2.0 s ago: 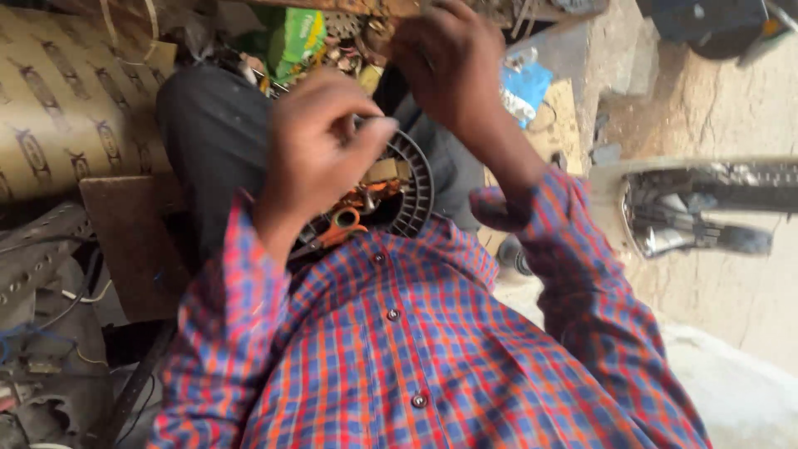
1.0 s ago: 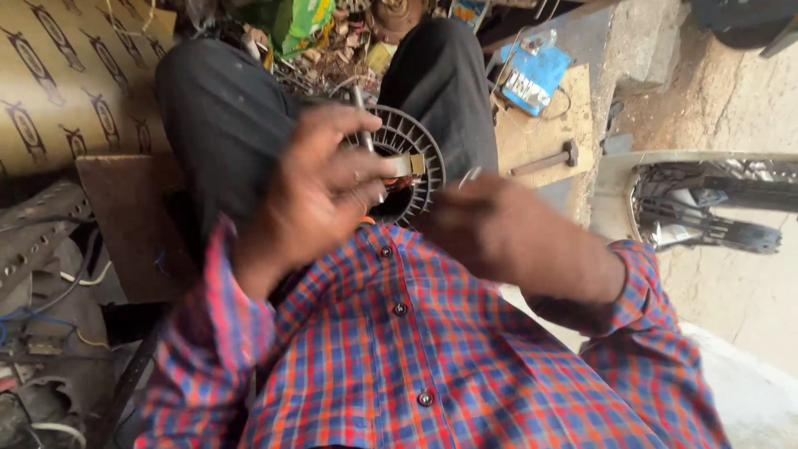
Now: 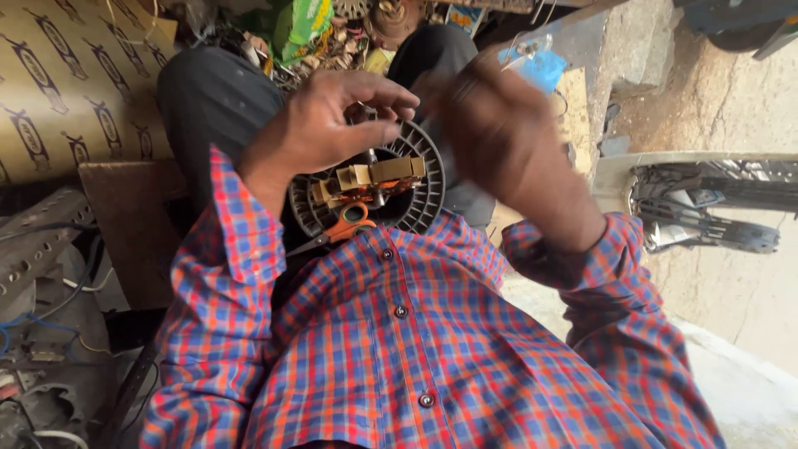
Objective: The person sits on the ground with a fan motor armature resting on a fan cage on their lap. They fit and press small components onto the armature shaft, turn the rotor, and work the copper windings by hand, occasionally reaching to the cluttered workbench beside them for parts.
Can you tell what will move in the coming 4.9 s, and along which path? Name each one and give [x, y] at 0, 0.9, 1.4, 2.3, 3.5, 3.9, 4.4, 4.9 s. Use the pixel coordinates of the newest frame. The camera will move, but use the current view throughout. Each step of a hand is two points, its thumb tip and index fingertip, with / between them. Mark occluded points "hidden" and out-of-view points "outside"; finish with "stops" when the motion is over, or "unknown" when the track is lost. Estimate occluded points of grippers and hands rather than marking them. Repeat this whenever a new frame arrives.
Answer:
fan motor armature with steel shaft: [372, 178] [374, 174] [377, 170] [386, 168] [383, 170] [374, 174] [370, 173] [380, 173]
left hand: [396, 133]/[408, 105] [401, 128]/[378, 103] [376, 194]/[373, 191] [355, 126]/[354, 119] [381, 198]/[379, 193] [386, 118]/[385, 100] [394, 139]/[383, 126] [366, 161]/[363, 128]
right hand: [442, 111]/[426, 88] [407, 72]/[413, 72] [438, 135]/[438, 124] [396, 55]/[408, 48] [414, 106]/[418, 97] [424, 236]/[433, 232] [408, 148]/[405, 144] [440, 87]/[445, 77]

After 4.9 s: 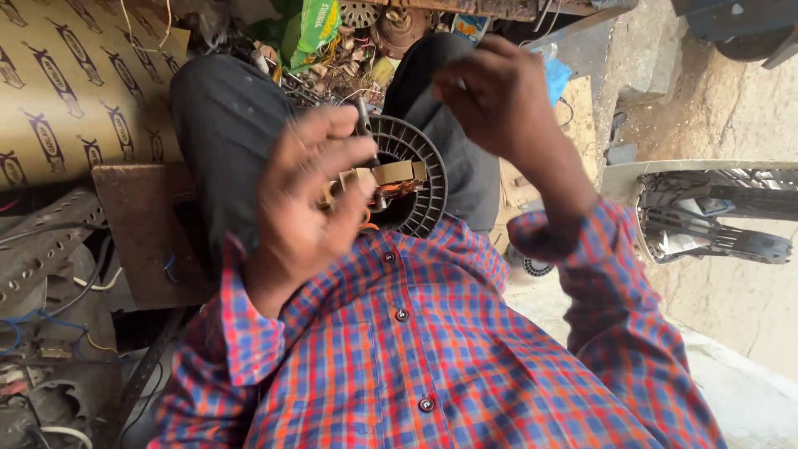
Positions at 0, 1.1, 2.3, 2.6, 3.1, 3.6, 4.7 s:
fan motor armature with steel shaft: [380, 178] [368, 180] [377, 177] [387, 175] [369, 183] [359, 174] [351, 173]
left hand: [366, 166]/[364, 134] [398, 161]/[402, 148] [406, 130]/[386, 112] [385, 196]/[381, 190] [366, 160]/[367, 148] [359, 213]/[358, 191] [341, 218]/[349, 190]
right hand: [441, 95]/[447, 85] [393, 209]/[407, 205] [412, 101]/[404, 98] [439, 193]/[440, 183] [402, 247]/[407, 239] [393, 180]/[390, 172] [376, 162]/[375, 157]

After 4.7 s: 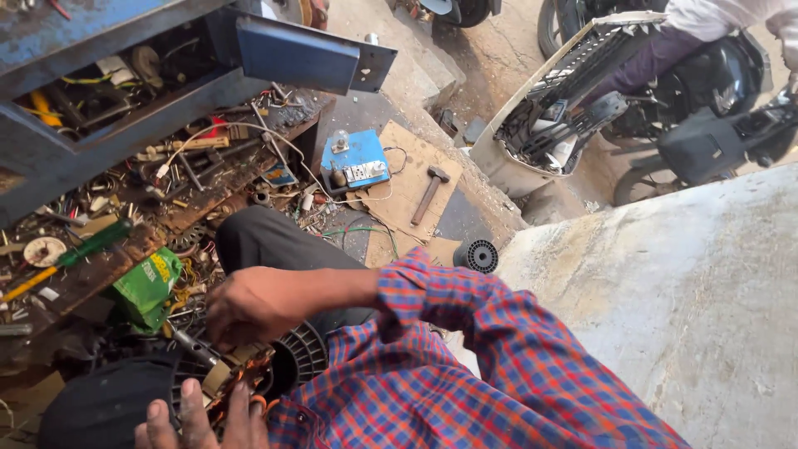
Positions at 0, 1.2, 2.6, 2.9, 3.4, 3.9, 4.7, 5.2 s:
fan motor armature with steel shaft: [227, 369] [224, 364] [212, 366] [230, 368] [221, 357] [213, 361] [225, 352] [214, 362]
thin copper winding wire: hidden [253, 374] [217, 288] [214, 291] [208, 298] hidden hidden hidden
left hand: [250, 407]/[234, 383] [201, 350]/[199, 338] [231, 379]/[215, 369] [216, 330]/[205, 325] [188, 339]/[186, 334] [238, 382]/[230, 375] [186, 356]/[184, 351] [232, 378]/[221, 359]
right hand: [227, 351]/[225, 346] [290, 366]/[276, 367] [208, 261]/[216, 249] [255, 371]/[259, 360] [199, 264]/[195, 264] [254, 284]/[244, 280] [208, 266]/[209, 262] [244, 298]/[241, 291]

